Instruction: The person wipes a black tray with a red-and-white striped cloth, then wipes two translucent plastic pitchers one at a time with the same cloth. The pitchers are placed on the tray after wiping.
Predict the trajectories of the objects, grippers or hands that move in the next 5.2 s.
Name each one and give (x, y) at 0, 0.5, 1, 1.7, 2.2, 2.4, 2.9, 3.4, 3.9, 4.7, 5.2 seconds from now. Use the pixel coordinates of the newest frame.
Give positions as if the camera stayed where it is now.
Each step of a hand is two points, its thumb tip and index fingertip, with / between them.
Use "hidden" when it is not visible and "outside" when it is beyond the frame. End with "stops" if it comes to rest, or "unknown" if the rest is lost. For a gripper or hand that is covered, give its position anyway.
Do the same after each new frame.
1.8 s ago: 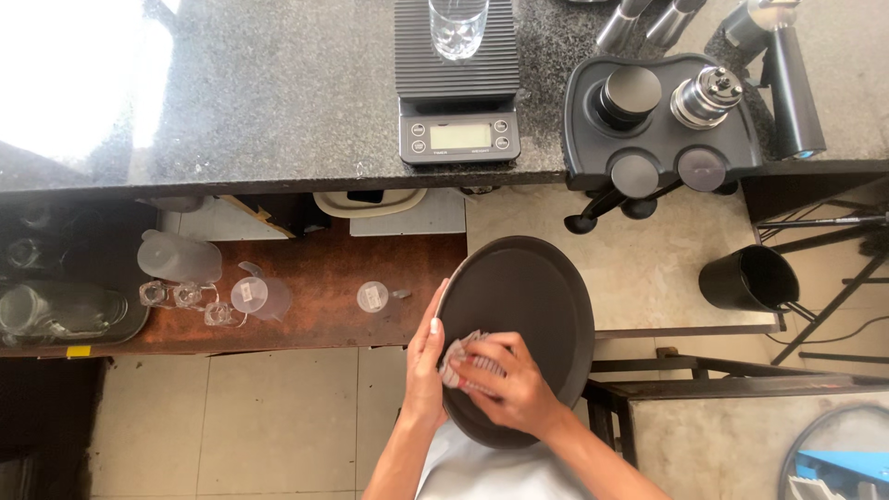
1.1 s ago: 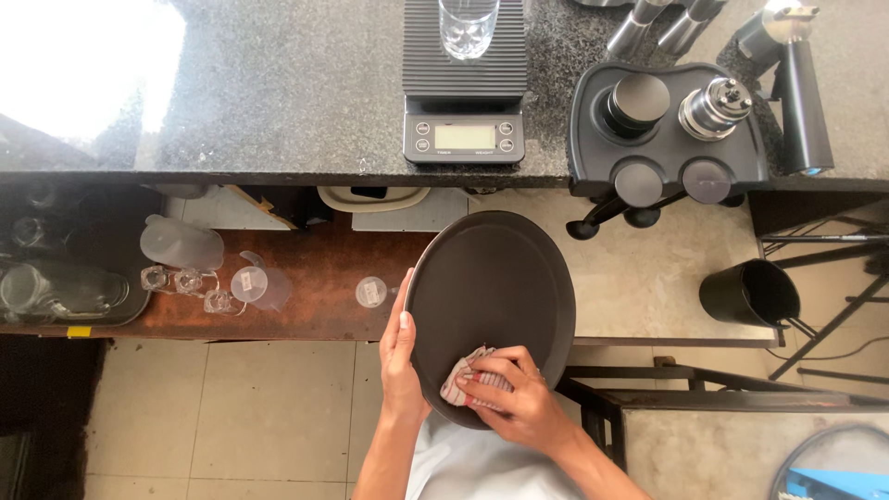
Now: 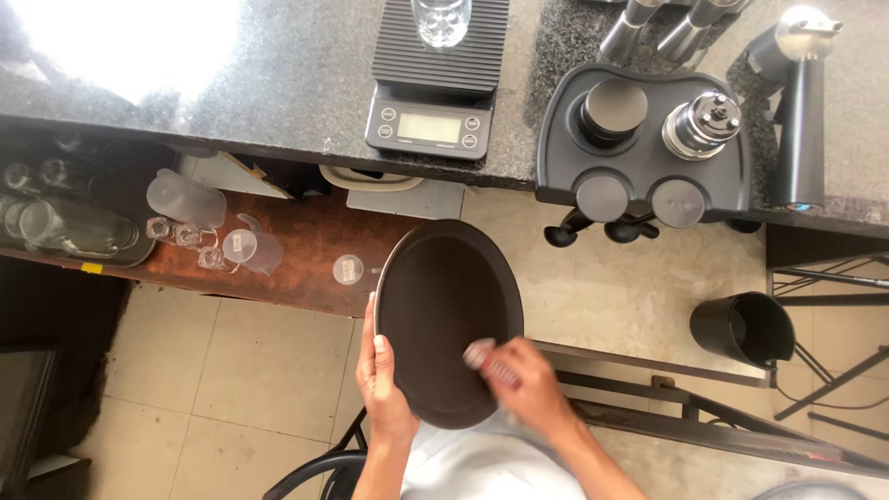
round black tray: (449, 322) (463, 313) (481, 306) (505, 293) (501, 282) stops
red-and-white striped cloth: (490, 361) (482, 402) (573, 388) (575, 366) (578, 349) (577, 346) (582, 349) (581, 365) (527, 369) (494, 374) (423, 340)
left hand: (380, 335)/(378, 294) (400, 307)/(399, 276) (404, 285)/(418, 267) (434, 295)/(442, 276) (431, 288)/(435, 266) (431, 289)/(434, 268) (433, 294)/(435, 267) (397, 324)/(406, 310) (372, 327)/(383, 332) (362, 298)/(336, 269) (275, 292)/(274, 275)
right hand: (487, 373)/(487, 353) (475, 409)/(469, 392) (574, 348)/(568, 348) (564, 318)/(564, 329) (562, 304)/(564, 313) (562, 301)/(567, 311) (565, 302)/(573, 313) (580, 335)/(581, 322) (537, 342)/(506, 337) (506, 361)/(485, 350) (424, 328)/(426, 312)

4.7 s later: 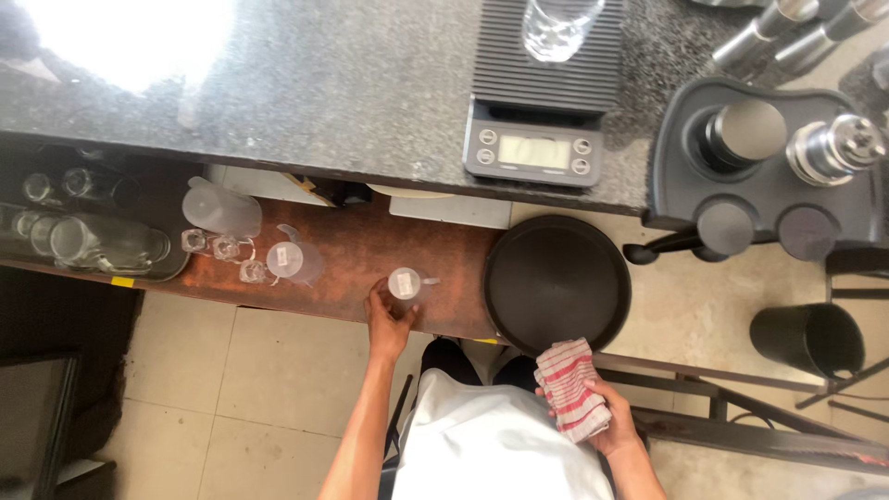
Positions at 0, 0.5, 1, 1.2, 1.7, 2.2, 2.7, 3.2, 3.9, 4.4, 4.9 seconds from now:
red-and-white striped cloth: (572, 390) (496, 358) (460, 338) (461, 335) (472, 336) (497, 343) (565, 368) (526, 400) (613, 396) (651, 413) (651, 436)
large translucent plastic pitcher: (222, 210) (222, 210) (222, 210) (211, 187) (237, 234) (389, 320) (476, 352) (493, 339) (564, 381) (590, 395) (589, 384)
left hand: (415, 309)/(386, 279) (321, 306)/(318, 288) (221, 216)/(161, 188) (228, 201)/(169, 175) (212, 223)/(180, 200) (326, 288)/(378, 264) (430, 328)/(465, 284) (457, 324)/(478, 283) (562, 370)/(557, 312) (598, 399)/(581, 323) (589, 378)/(573, 318)
right hand: (588, 378)/(556, 362) (501, 347)/(491, 324) (465, 326)/(460, 307) (466, 323)/(463, 304) (485, 319)/(478, 306) (519, 329)/(511, 298) (584, 377)/(596, 322) (526, 421)/(534, 366) (613, 401)/(616, 358) (643, 434)/(641, 403) (648, 453)/(642, 422)

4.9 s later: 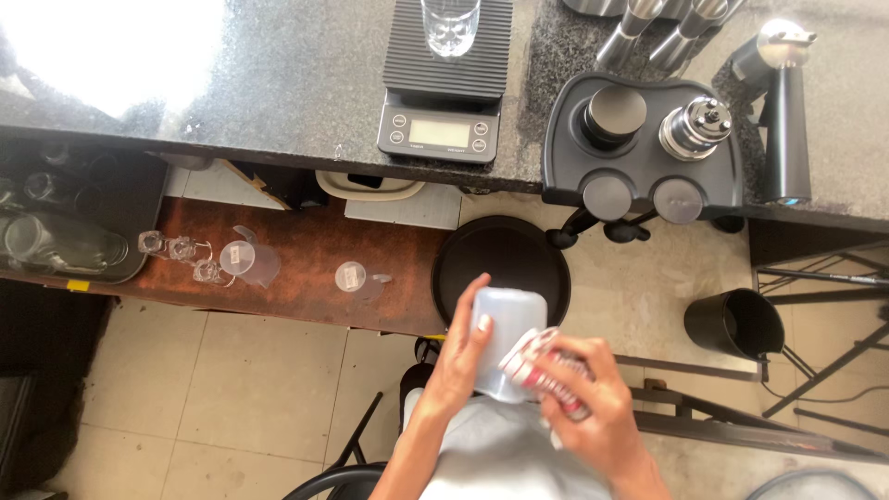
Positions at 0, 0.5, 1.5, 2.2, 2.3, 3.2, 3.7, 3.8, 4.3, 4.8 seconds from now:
red-and-white striped cloth: (545, 372) (559, 379) (563, 343) (585, 349) (582, 339) (554, 382) (554, 332) (546, 328) stops
large translucent plastic pitcher: (506, 343) (511, 332) (511, 348) (474, 335) (487, 340) (483, 342) (481, 341) (480, 340) (484, 339) (477, 340)
left hand: (488, 319)/(486, 279) (492, 318)/(484, 286) (497, 360)/(487, 296) (503, 360)/(439, 284) (520, 370)/(453, 287) (509, 378)/(444, 303) (442, 338)/(447, 300) (443, 335)/(453, 304) (449, 333)/(457, 308) (446, 339)/(445, 304)
right hand: (545, 391)/(534, 357) (561, 398)/(550, 365) (555, 341)/(556, 309) (573, 343)/(575, 312) (573, 340)/(576, 310) (539, 364)/(524, 349) (561, 330)/(557, 299) (546, 326)/(545, 299) (550, 327)/(550, 300) (545, 330)/(543, 301)

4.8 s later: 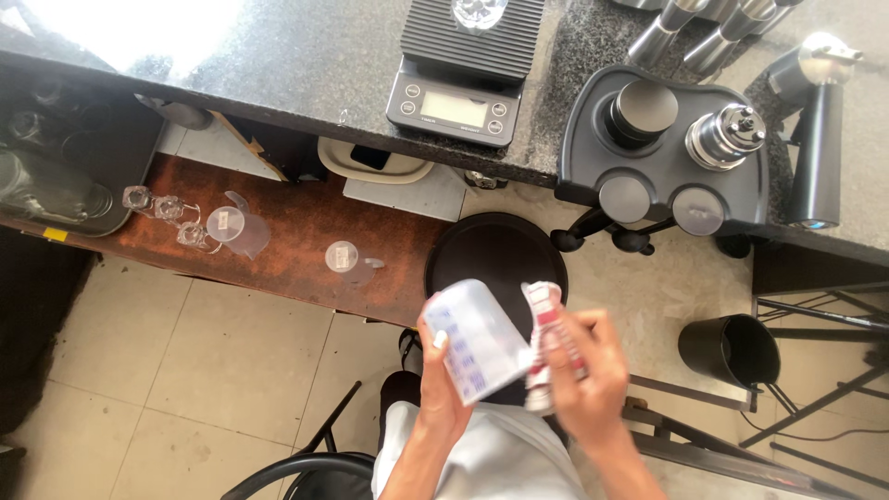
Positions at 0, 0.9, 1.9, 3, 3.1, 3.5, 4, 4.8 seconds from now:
red-and-white striped cloth: (549, 342) (580, 408) (533, 332) (545, 342) (546, 341) (530, 372) (510, 381) (555, 334)
large translucent plastic pitcher: (476, 340) (493, 370) (495, 372) (494, 375) (493, 369) (487, 335) (491, 326) (498, 345)
left hand: (445, 336)/(447, 300) (457, 347)/(488, 309) (474, 366)/(476, 293) (462, 356)/(484, 316) (457, 350)/(481, 313) (435, 328)/(471, 302) (442, 339)/(468, 310) (444, 337)/(493, 325)
right hand: (551, 337)/(552, 307) (584, 364)/(552, 360) (533, 358)/(526, 324) (543, 357)/(544, 332) (541, 355)/(543, 328) (523, 389)/(527, 360) (505, 406)/(501, 380) (545, 365)/(546, 338)

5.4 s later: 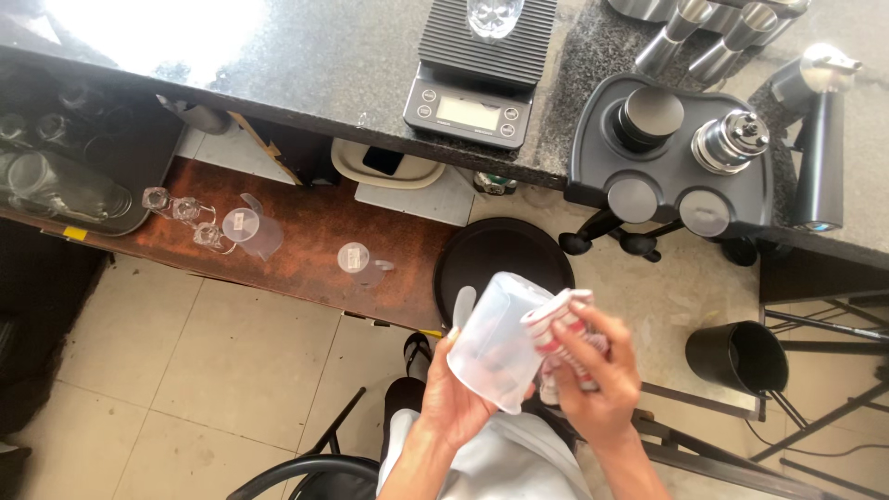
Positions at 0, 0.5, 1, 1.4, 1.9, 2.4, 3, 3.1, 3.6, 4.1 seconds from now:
red-and-white striped cloth: (561, 333) (574, 352) (560, 348) (557, 346) (555, 365) (550, 346) (548, 362) (554, 363) (573, 311) (558, 334)
large translucent plastic pitcher: (501, 340) (501, 334) (489, 330) (503, 361) (492, 353) (491, 350) (483, 349) (488, 349) (540, 372) (508, 318)
left hand: (447, 327)/(502, 321) (455, 331)/(472, 303) (446, 329)/(457, 296) (472, 372)/(476, 321) (439, 341)/(473, 318) (458, 351)/(467, 317) (435, 338)/(469, 319) (441, 339)/(475, 322) (504, 384)/(515, 335) (470, 337)/(484, 313)
right hand: (550, 354)/(554, 328) (569, 359)/(576, 335) (554, 359)/(558, 334) (559, 334)/(543, 319) (568, 347)/(551, 327) (555, 339)/(543, 311) (551, 360)/(540, 331) (560, 356)/(547, 327) (593, 314)/(568, 294) (543, 356)/(551, 303)

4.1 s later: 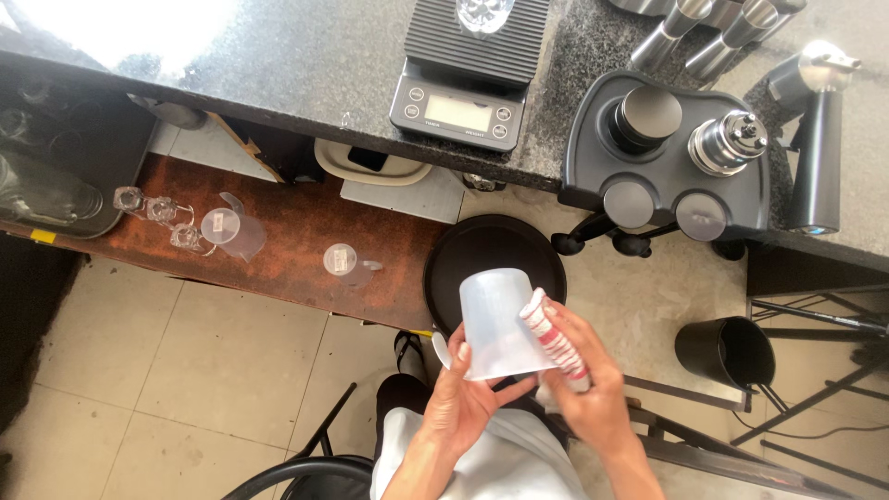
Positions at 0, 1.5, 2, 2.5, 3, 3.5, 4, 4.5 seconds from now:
red-and-white striped cloth: (554, 342) (529, 381) (547, 403) (549, 395) (536, 385) (547, 410) (546, 419) (582, 401)
large translucent plastic pitcher: (503, 325) (477, 337) (488, 317) (491, 321) (488, 326) (480, 318) (482, 312) (467, 323)
left hand: (464, 347)/(478, 317) (450, 339)/(443, 295) (443, 340)/(453, 308) (472, 355)/(457, 311) (479, 363)/(466, 328) (464, 352)/(458, 322) (461, 345)/(461, 318) (416, 347)/(429, 292)
right hand: (540, 365)/(547, 310) (528, 397)/(518, 359) (572, 364)/(539, 359) (570, 360)/(533, 366) (566, 358)/(529, 351) (565, 369)/(533, 367) (565, 380)/(514, 367) (619, 400)/(586, 349)

